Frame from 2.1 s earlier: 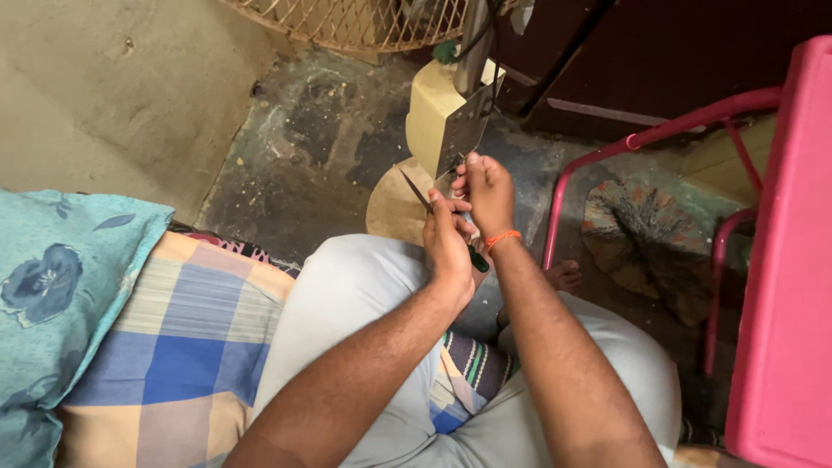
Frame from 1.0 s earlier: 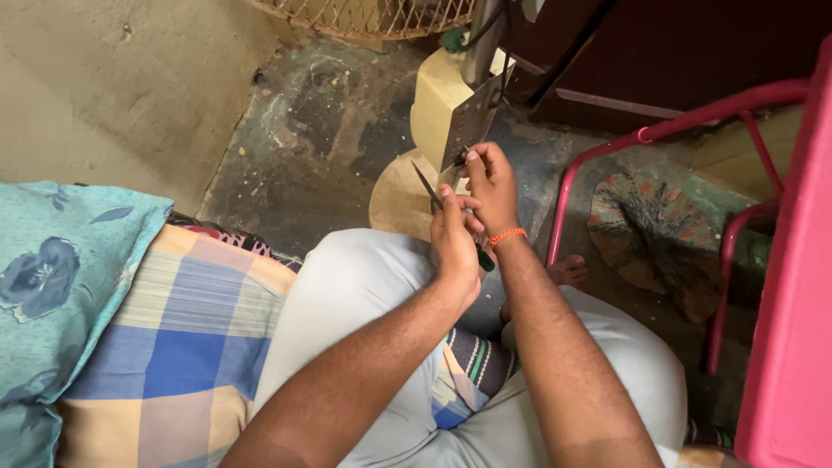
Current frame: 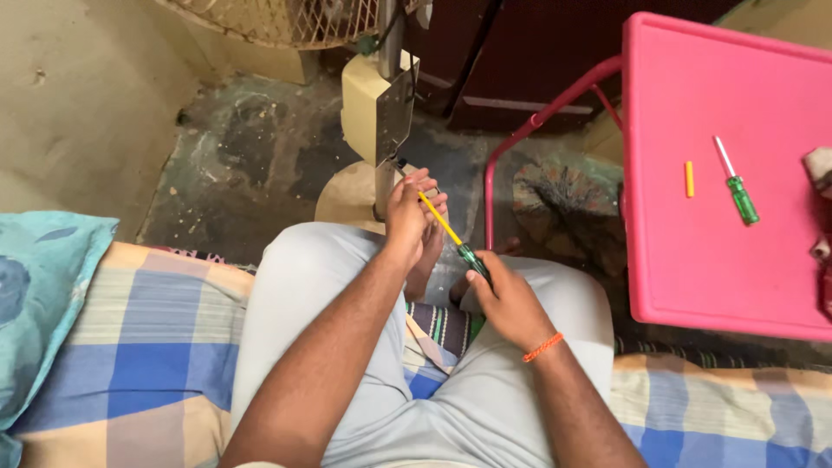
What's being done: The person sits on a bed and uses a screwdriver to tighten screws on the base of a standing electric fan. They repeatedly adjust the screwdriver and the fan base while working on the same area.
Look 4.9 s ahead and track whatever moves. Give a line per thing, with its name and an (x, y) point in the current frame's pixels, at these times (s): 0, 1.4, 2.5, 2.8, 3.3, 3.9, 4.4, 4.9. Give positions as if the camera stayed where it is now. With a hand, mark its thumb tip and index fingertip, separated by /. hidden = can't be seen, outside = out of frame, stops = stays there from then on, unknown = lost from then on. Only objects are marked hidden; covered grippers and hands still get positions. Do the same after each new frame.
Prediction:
long screwdriver with yellow sleeve and green handle: (446, 225) (451, 220) (455, 211) (456, 214) (460, 204) (463, 203) (456, 205) (455, 207)
left hand: (409, 176)/(423, 169) (421, 173)/(437, 171) stops
right hand: (469, 274)/(472, 256) (471, 263)/(473, 253) (474, 250)/(480, 240) (480, 242)/(482, 237) (488, 239)/(492, 228) (496, 226)/(489, 242) (482, 232)/(483, 237) (481, 238)/(482, 238)

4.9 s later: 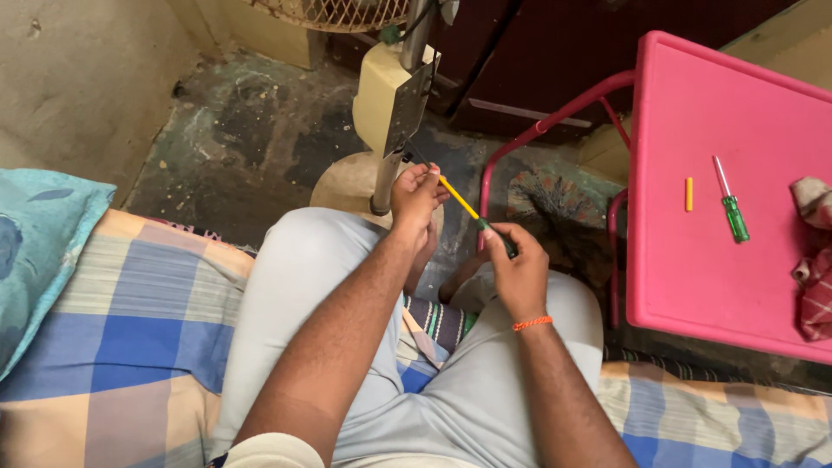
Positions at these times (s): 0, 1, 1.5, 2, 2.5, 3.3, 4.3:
right hand: (491, 233)/(491, 233) (479, 239)/(489, 229) (486, 230)/(492, 227) (488, 216)/(481, 226) (504, 217)/(491, 224) (496, 218)/(494, 225) (492, 216)/(480, 236)

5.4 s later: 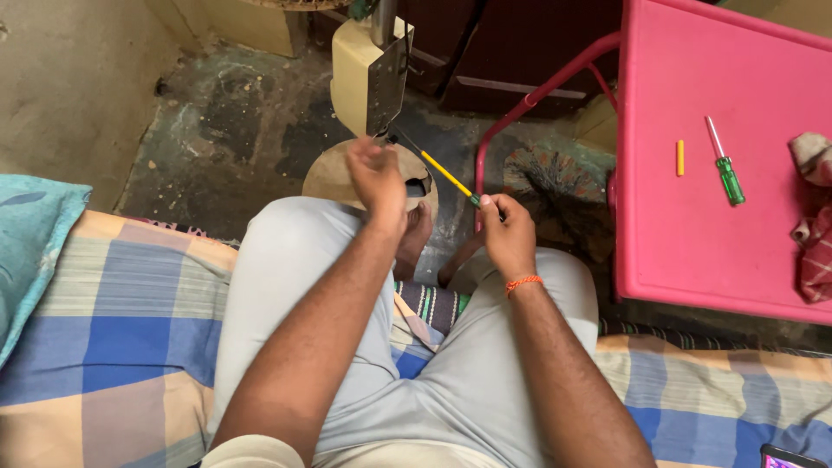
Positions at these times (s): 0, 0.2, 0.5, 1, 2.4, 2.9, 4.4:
left hand: (392, 149)/(370, 137) (373, 103)/(319, 89) (382, 104)/(343, 53) (387, 105)/(331, 49) (378, 125)/(322, 54) stops

